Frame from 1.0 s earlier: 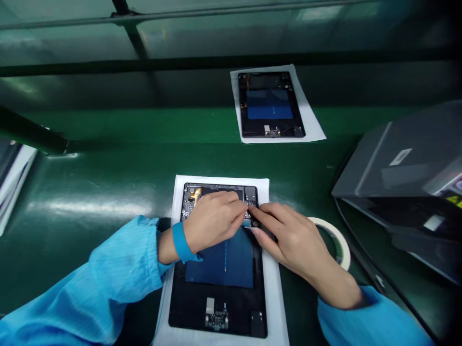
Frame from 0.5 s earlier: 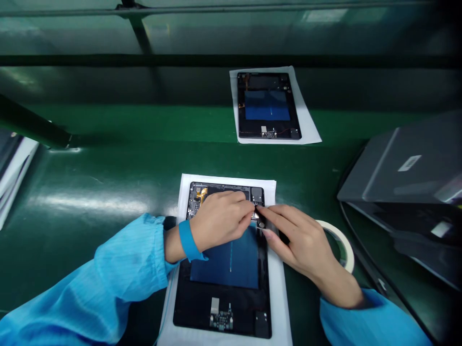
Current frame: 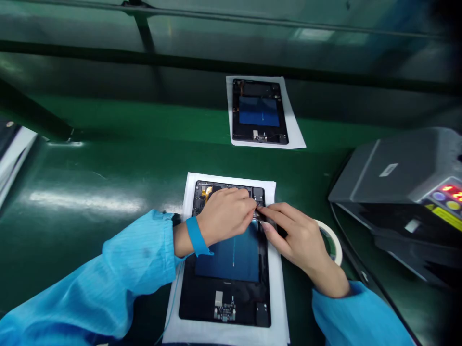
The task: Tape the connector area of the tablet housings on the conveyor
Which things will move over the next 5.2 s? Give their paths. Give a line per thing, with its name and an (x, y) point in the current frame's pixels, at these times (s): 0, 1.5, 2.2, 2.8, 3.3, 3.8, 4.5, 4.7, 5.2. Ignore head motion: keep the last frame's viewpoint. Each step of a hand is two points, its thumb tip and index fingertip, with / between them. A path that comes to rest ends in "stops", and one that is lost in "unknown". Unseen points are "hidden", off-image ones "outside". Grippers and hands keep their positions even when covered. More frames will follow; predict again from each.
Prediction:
small piece of white tape: hidden hidden outside outside (287, 250) (202, 186) (201, 187) (202, 189) (202, 191)
left hand: (253, 209)/(249, 213) (253, 206)/(248, 212) (252, 204)/(248, 210) (253, 202)/(250, 205) (203, 214)/(207, 193) (206, 217)/(207, 197) (206, 215)/(206, 199) (205, 214)/(205, 200) (205, 215)/(203, 201)
right hand: (264, 221)/(259, 209) (265, 205)/(260, 202) (270, 233)/(262, 211) outside (294, 256)/(287, 245) (215, 190)/(213, 185) (214, 192)/(213, 187) (213, 192)/(211, 189) (212, 197)/(210, 193)

